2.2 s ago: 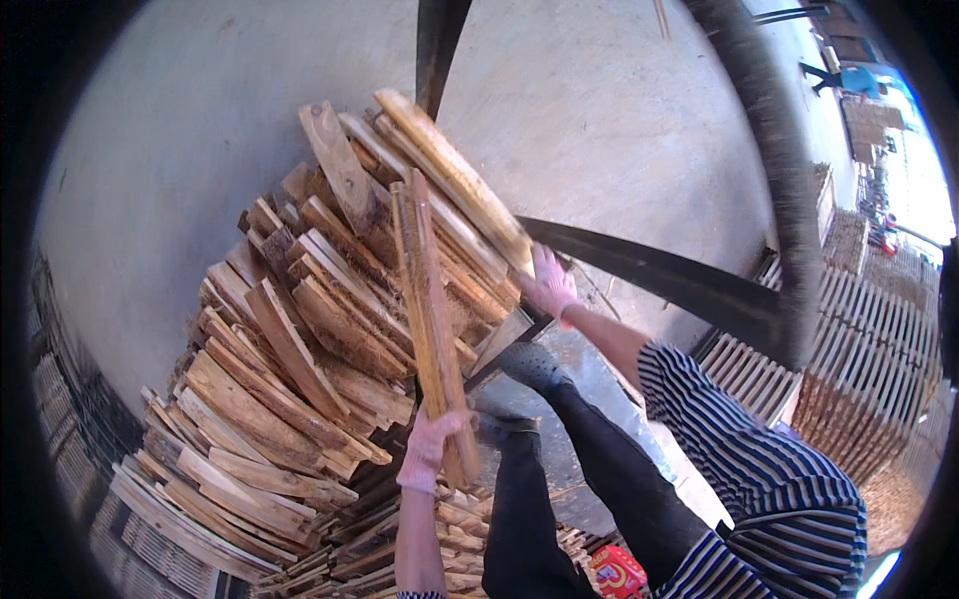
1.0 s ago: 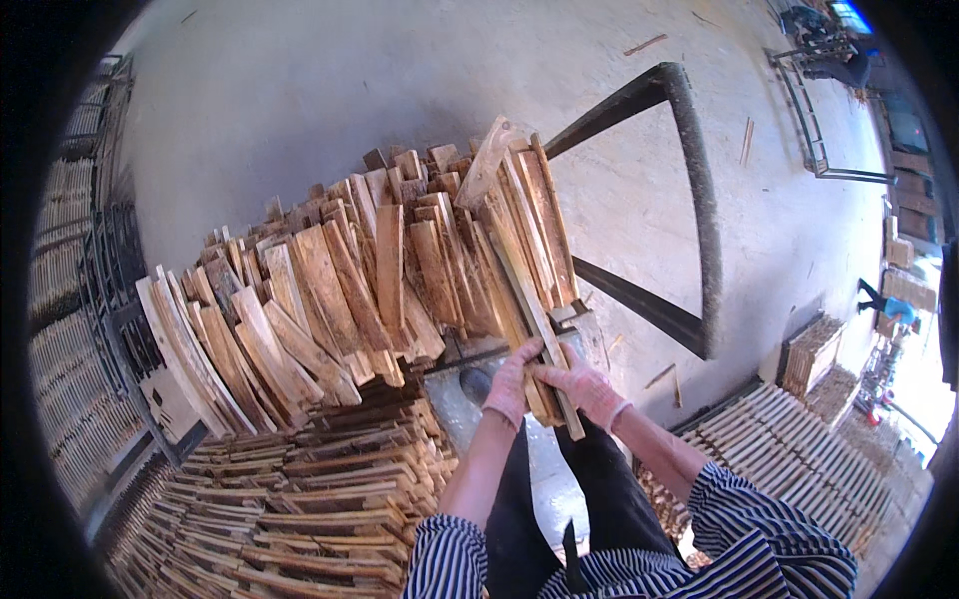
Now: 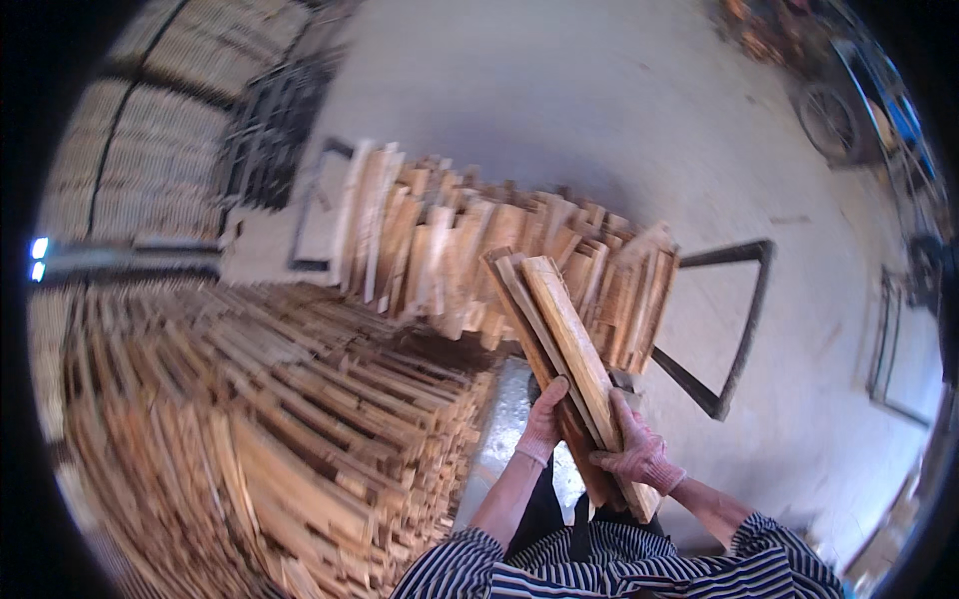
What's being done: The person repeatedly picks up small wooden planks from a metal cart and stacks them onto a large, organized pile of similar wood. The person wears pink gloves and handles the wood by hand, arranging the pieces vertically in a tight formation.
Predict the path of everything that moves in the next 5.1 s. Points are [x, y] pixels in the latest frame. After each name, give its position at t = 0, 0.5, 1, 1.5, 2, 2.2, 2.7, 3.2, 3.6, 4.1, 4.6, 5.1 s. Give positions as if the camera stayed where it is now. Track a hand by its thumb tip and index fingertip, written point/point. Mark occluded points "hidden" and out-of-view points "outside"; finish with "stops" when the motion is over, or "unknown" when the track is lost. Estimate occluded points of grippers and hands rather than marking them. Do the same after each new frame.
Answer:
bundle of long brown planks: [545, 374] [391, 430] [340, 589] [357, 595] [356, 597] [348, 595] [355, 597] stops
bundle of long pale planks: [587, 382] [427, 367] [352, 471] [367, 491] [364, 482] [357, 486] [363, 491] [360, 507] [354, 518] [332, 550] [305, 537] [305, 537]
left hand: [561, 386]/[582, 373] [400, 486]/[402, 449] outside outside outside outside outside outside outside outside outside [300, 593]/[310, 578]
right hand: [595, 456]/[621, 386] [485, 498]/[443, 428] [379, 557]/[317, 533] [342, 542]/[305, 537] [347, 542]/[313, 528] [340, 543]/[305, 529] [344, 547]/[310, 535] [344, 555]/[314, 540] [344, 568]/[311, 551] [344, 582]/[333, 578] [303, 581]/[271, 566] [292, 576]/[274, 554]

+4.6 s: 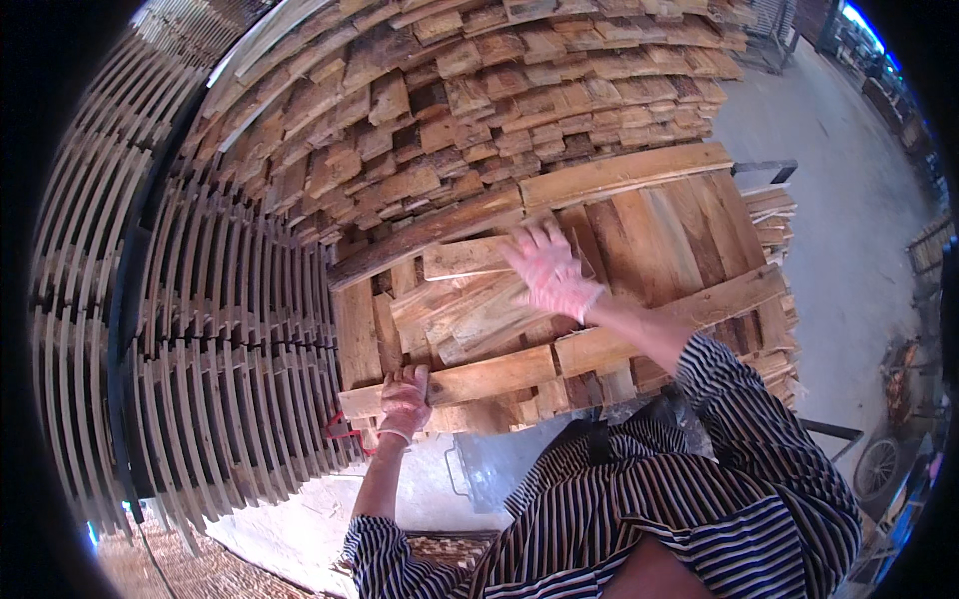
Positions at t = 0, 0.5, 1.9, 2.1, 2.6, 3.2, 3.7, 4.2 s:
bunch of short wooden offcuts: [472, 292] [483, 301] [569, 262] [632, 254] [656, 227] [662, 221] stops
left hand: [419, 395]/[420, 375] [513, 313]/[529, 315] [598, 287]/[596, 273] [641, 286]/[618, 268] [623, 240]/[599, 222] [812, 376]/[811, 341] [781, 312]/[756, 304] [724, 234]/[706, 254]
right hand: [515, 306]/[505, 248] [486, 286]/[476, 243] [579, 254]/[580, 218] [654, 258]/[662, 230] [672, 234]/[711, 192] [774, 388]/[771, 383] [801, 395]/[791, 403] [816, 349]/[808, 355]

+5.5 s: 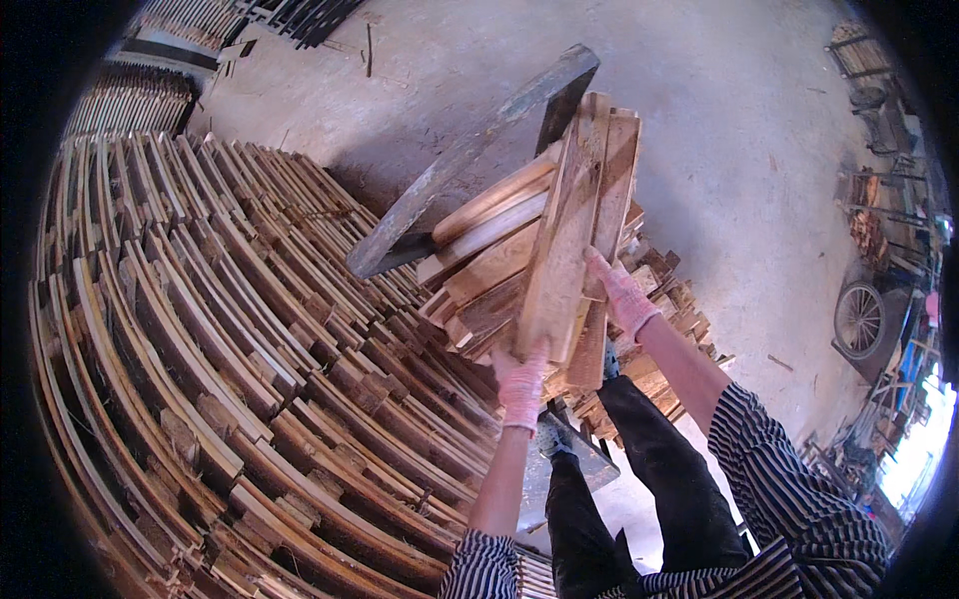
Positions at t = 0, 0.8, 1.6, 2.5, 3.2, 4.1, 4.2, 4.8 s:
bundle of mixed wooden planks: [581, 232] [621, 386] outside hidden outside hidden hidden hidden
short tan plank: hidden hidden hidden hidden [271, 582] [253, 551] stops
left hand: [542, 334]/[503, 335] [589, 412]/[582, 391] outside outside outside outside outside [253, 593]/[240, 584]
right hand: [586, 249]/[583, 253] [632, 392]/[618, 386] outside unknown

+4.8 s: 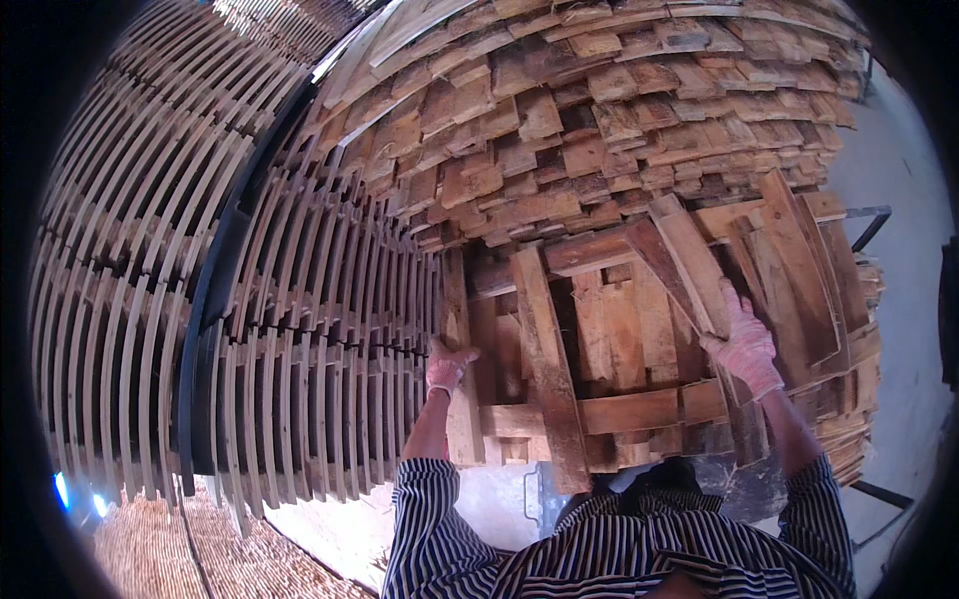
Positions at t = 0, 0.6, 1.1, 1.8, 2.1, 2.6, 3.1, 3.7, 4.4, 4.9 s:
long tan plank: [458, 356] [413, 382] [365, 402] [400, 405] [366, 414] [361, 420] stops
long dark brown plank: [550, 367] [550, 367] [532, 379] [488, 392] [488, 392] [488, 392] [488, 392] [488, 392] [488, 392] hidden
short tan plank: [692, 267] [605, 308] [531, 303] [484, 319] stops
long narrow pale plank: hidden [712, 317] [712, 317] [701, 320] [588, 329] [458, 392] [458, 392] [458, 392] [458, 392] hidden
dark reddish plank: [689, 314] [658, 331] [658, 331] [658, 331] [658, 331] [658, 331] [658, 331] [658, 331] [602, 334] [558, 371]
short pale plank: hidden hidden hidden hidden hidden hidden [731, 282] [522, 365] [503, 370] [503, 370]
left hand: [478, 351]/[443, 337] [474, 352]/[437, 338] [462, 341]/[448, 339] [455, 333]/[453, 329] [452, 338]/[449, 332] [460, 338]/[452, 328] [467, 332]/[466, 325] [456, 323]/[464, 318] [472, 332]/[469, 323] [470, 327]/[468, 317]
right hand: [708, 344]/[730, 275] [596, 375]/[628, 317] [504, 356]/[529, 309] [688, 303]/[701, 261] [612, 334]/[622, 292] [602, 309]/[629, 274] [791, 318]/[795, 288] [550, 347]/[565, 328] [614, 328]/[638, 284] [547, 323]/[560, 281]

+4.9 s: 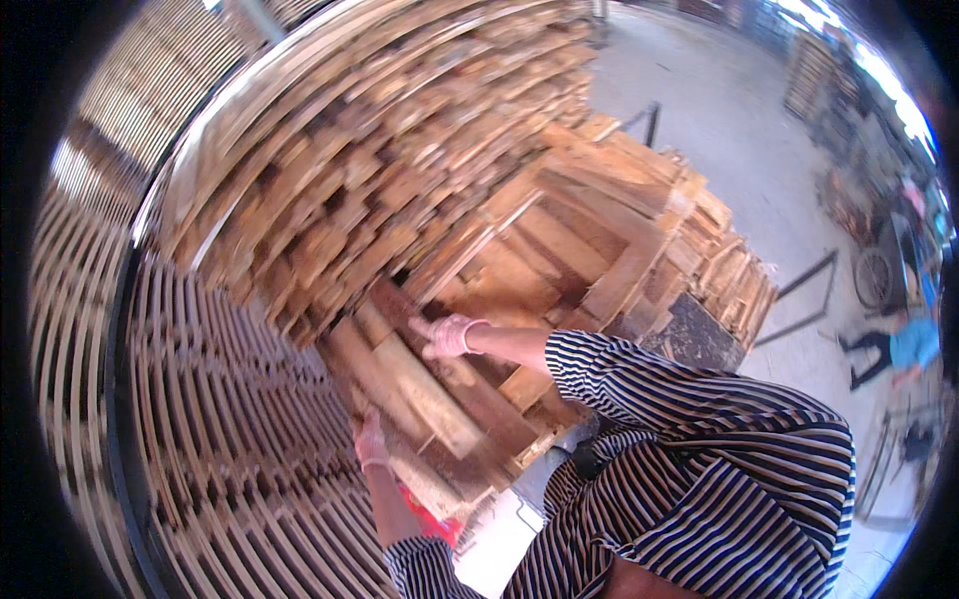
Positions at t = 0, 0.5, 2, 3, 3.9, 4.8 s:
bunch of short wooden offcuts: [602, 177] [602, 177] [582, 172] [592, 224] hidden hidden
dark reddish plank: [454, 371] [428, 382] stops
left hand: [358, 417]/[350, 414] [349, 432]/[344, 426] [332, 445]/[329, 442] [450, 278]/[431, 262] [705, 271]/[701, 277] [605, 218]/[604, 231]
right hand: [416, 359]/[403, 322] [564, 231]/[549, 209] [580, 194]/[580, 156] [538, 255]/[548, 211] [743, 278]/[739, 279] [649, 228]/[657, 228]

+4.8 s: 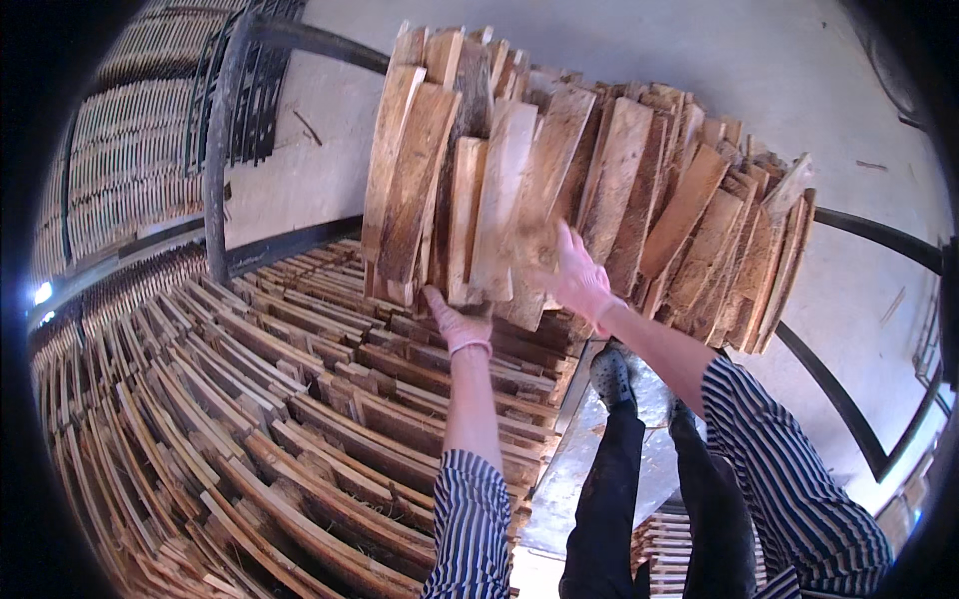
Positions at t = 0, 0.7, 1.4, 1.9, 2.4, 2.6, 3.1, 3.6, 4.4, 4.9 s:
bundle of planks, one with bark: [502, 202] [563, 185] [708, 426] hidden hidden hidden outside outside outside outside
wide pale planks: hidden hidden [668, 345] [778, 564] hidden hidden outside outside stops
left hand: [419, 286]/[447, 274] [603, 313]/[558, 282] [670, 427]/[633, 389] outside/[667, 569] unknown
right hand: [525, 278]/[560, 226] [596, 217]/[600, 211] [665, 424]/[671, 380] outside/[734, 532] unknown

